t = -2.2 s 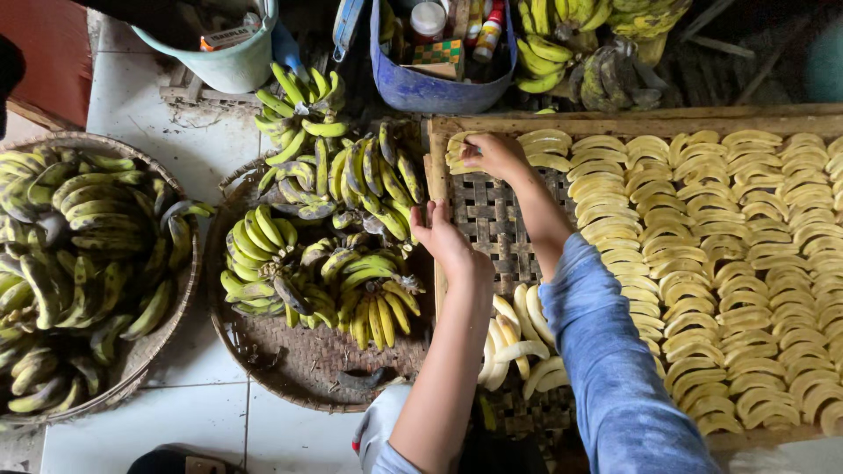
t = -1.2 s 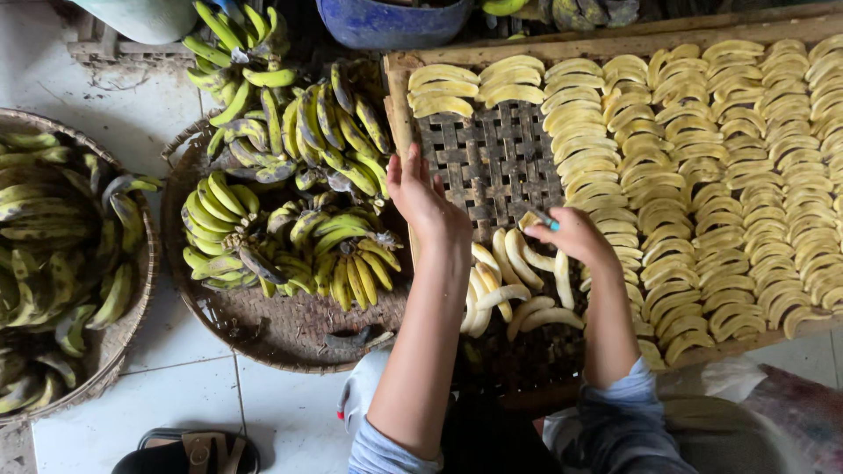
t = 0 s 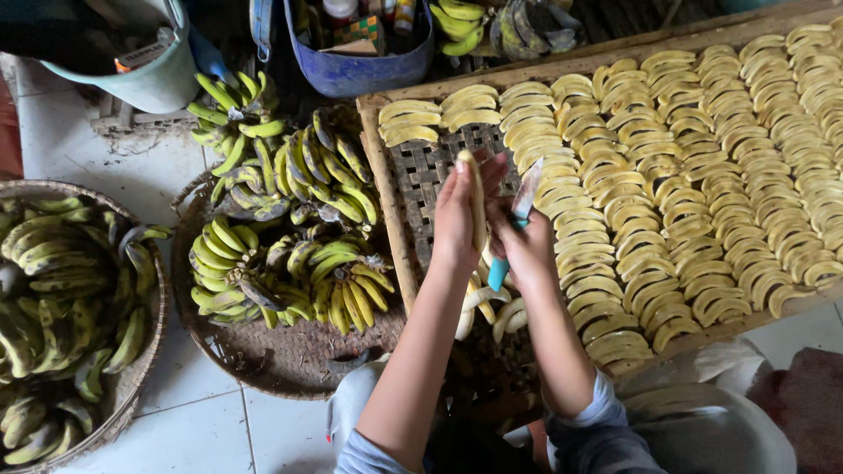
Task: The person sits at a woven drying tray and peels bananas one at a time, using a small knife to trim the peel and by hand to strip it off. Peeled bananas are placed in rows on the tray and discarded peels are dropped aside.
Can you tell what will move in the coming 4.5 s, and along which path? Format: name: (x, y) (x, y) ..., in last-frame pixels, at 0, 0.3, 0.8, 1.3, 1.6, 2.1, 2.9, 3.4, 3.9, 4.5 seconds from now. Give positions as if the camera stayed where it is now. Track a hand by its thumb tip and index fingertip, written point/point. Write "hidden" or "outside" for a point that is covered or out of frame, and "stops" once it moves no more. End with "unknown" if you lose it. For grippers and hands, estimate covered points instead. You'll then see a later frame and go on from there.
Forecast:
small knife with turquoise handle: (516, 221) (434, 216) (381, 167) (410, 164) hidden hidden (402, 19) outside (371, 72) (363, 50)
peeled banana: (474, 198) (381, 152) (381, 141) (410, 155) (414, 150) (415, 161) (402, 130) (398, 59) (375, 105) (381, 109)
left hand: (461, 165)/(482, 147) (322, 121)/(336, 86) (329, 94)/(342, 76) (360, 103)/(375, 87) (362, 87)/(377, 75) (355, 96)/(370, 81) (360, 50)/(376, 41) (299, 39)/(283, 26) (262, 76)/(251, 66) (270, 75)/(261, 67)
right hand: (493, 211)/(488, 208) (444, 227)/(445, 184) (394, 180)/(373, 135) (415, 176)/(404, 135) (416, 143)/(400, 102) (392, 119)/(371, 82) (385, 48)/(378, 15) outside (329, 36)/(333, 43) (320, 26)/(334, 25)

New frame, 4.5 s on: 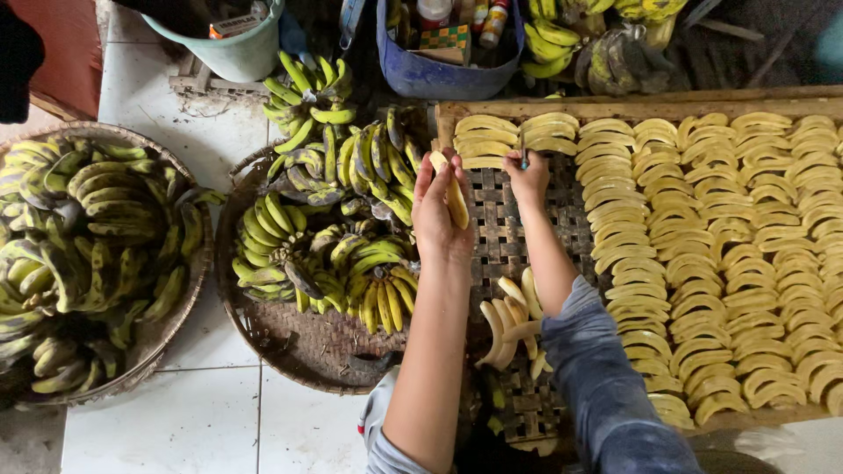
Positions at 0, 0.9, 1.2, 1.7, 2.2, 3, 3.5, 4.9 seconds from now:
small knife with turquoise handle: (523, 155) (518, 208) (502, 170) (511, 160) (574, 267) (605, 319) hidden hidden
banana half slice: (452, 190) (452, 163) (462, 173) (474, 172) (483, 179) stops
peeled banana: (571, 300) (571, 300) (571, 300) (571, 300) (571, 300) (575, 294) (505, 223) (520, 238)
left hand: (442, 165)/(431, 151) (462, 171)/(420, 157) (419, 175)/(380, 170) (418, 173)/(389, 168) (447, 190)/(423, 183) (525, 248)/(511, 230) (481, 197)/(494, 174) (501, 193)/(515, 200)
right hand: (491, 129)/(503, 129) (487, 197)/(482, 190) (467, 159)/(465, 152) (470, 150)/(489, 148) (547, 270)/(557, 276) (585, 310)/(581, 297) (554, 289)/(557, 258) (535, 232)/(532, 207)

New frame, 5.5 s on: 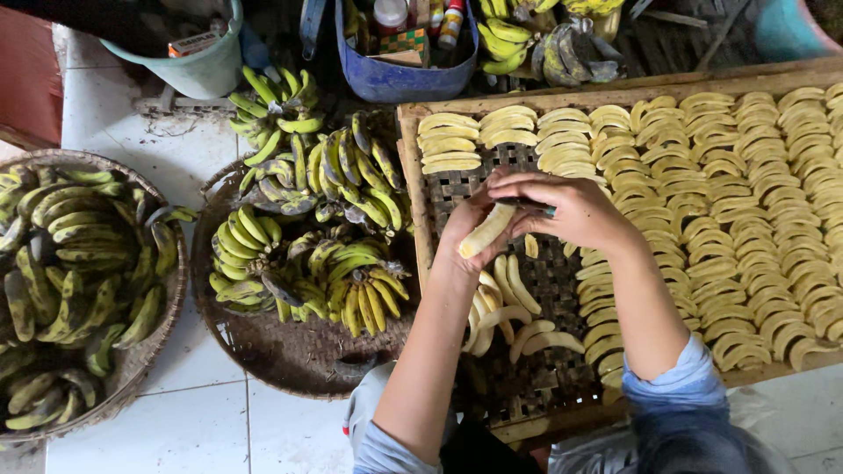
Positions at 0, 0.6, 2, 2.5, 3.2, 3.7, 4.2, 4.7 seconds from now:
small knife with turquoise handle: (537, 208) (537, 121) (496, 203) (509, 136) (515, 239) (519, 305) (525, 302) (572, 276)
peeled banana: (487, 229) (516, 146) (503, 155) stops
banana half slice: hidden (446, 201) (468, 188) (497, 148) (488, 159) (518, 186) stops
peeled banana: (519, 286) (519, 286) (519, 286) (519, 286) (519, 286) (519, 286) (512, 295) (497, 245)
left hand: (495, 175)/(512, 156) (415, 174)/(422, 159) (442, 157)/(429, 138) (431, 161)/(404, 152) (424, 172)/(402, 164) (470, 237)/(458, 221) (488, 254)/(488, 247) (482, 219)/(494, 217)
right hand: (513, 227)/(503, 186) (522, 132)/(526, 122) (467, 196)/(468, 202) (479, 143)/(480, 140) (502, 149)/(515, 145) (495, 306)/(514, 300) (504, 315)/(514, 311) (546, 244)/(543, 252)

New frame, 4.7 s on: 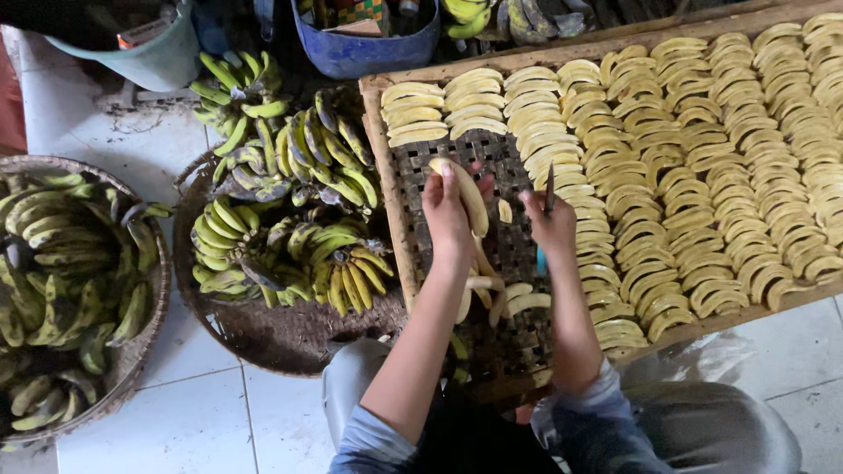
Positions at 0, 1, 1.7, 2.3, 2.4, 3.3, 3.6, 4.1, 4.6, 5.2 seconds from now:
small knife with turquoise handle: (545, 217) (477, 241) hidden hidden hidden (491, 194) (509, 160) (518, 125) (509, 112) (465, 152)
peeled banana: (468, 194) (432, 194) (450, 194) (469, 201) (470, 201) (476, 227) (479, 190) (480, 123) stops
banana half slice: hidden hidden hidden hidden hidden hidden (465, 208) (442, 193) (444, 192) (403, 149)
left hand: (446, 166)/(459, 163) (386, 161)/(401, 149) (409, 152)/(425, 153) (439, 154)/(453, 158) (442, 155)/(457, 156) (472, 170)/(498, 152) (447, 168)/(474, 161) (411, 166)/(418, 158) (416, 165)/(422, 158) (375, 157)/(359, 162)
right hand: (516, 187)/(516, 197) (485, 248)/(478, 220) (479, 217)/(470, 187) (482, 186)/(473, 159) (484, 182)/(471, 154) (500, 212)/(478, 189) (501, 173)/(491, 153) (476, 105)/(475, 106) (480, 113)/(505, 109) (419, 165)/(438, 163)

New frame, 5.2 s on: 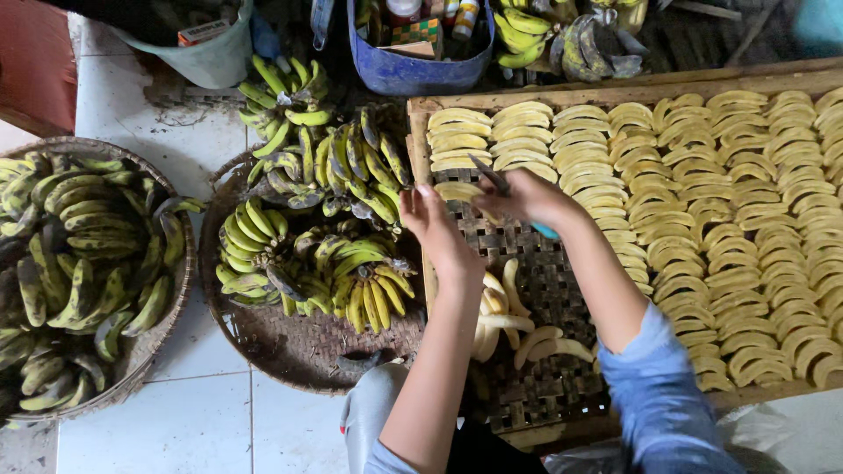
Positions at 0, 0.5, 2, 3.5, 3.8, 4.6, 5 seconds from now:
small knife with turquoise handle: (511, 195) hidden (551, 279) (482, 275) (487, 271) hidden hidden
banana half slice: (458, 192) (452, 170) (457, 178) stops
peeled banana: (512, 287) (512, 287) (525, 269) (435, 227) (441, 226) (476, 232) (485, 239)
left hand: (424, 191)/(405, 192) (409, 196)/(394, 191) (464, 198)/(463, 193) (394, 192)/(404, 180) (402, 185)/(419, 180) (450, 185)/(466, 184) (465, 183)/(487, 180)
right hand: (464, 202)/(481, 202) (445, 152)/(454, 145) (527, 258)/(521, 261) (502, 287)/(489, 255) (496, 277)/(485, 245) (498, 224)/(486, 193) (506, 214)/(509, 185)

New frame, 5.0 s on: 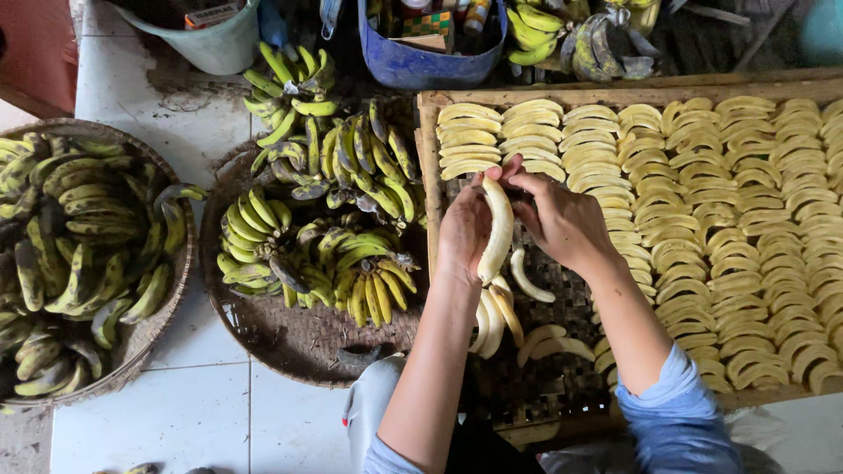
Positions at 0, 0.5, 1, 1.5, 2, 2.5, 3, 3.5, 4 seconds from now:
small knife with turquoise handle: hidden (551, 210) (512, 173) (496, 173) (503, 208) (481, 180) (499, 184) (514, 280) (513, 283)
peeled banana: (499, 230) (498, 233) (471, 198) (466, 186) (477, 180) stops
banana half slice: hidden hidden (425, 239) (433, 234) (457, 213) (466, 192) (469, 191) (491, 196) (491, 196)
peeled banana: (507, 313) (507, 313) (507, 313) (507, 313) (507, 313) (507, 313) (507, 313) (507, 313) (502, 286)
left hand: (475, 174)/(498, 171) (483, 181)/(507, 168) (382, 214)/(386, 196) (391, 208)/(398, 190) (421, 169)/(406, 153) (399, 177)/(375, 172) (397, 178)/(377, 172) (445, 181)/(446, 170) (448, 185)/(451, 175)
right hand: (517, 206)/(522, 176) (521, 223)/(513, 175) (484, 180)/(481, 173) (472, 174)/(493, 160) (487, 190)/(472, 203) (459, 188)/(463, 181) (481, 197)/(501, 190) (495, 298)/(518, 301) (498, 294)/(516, 300)

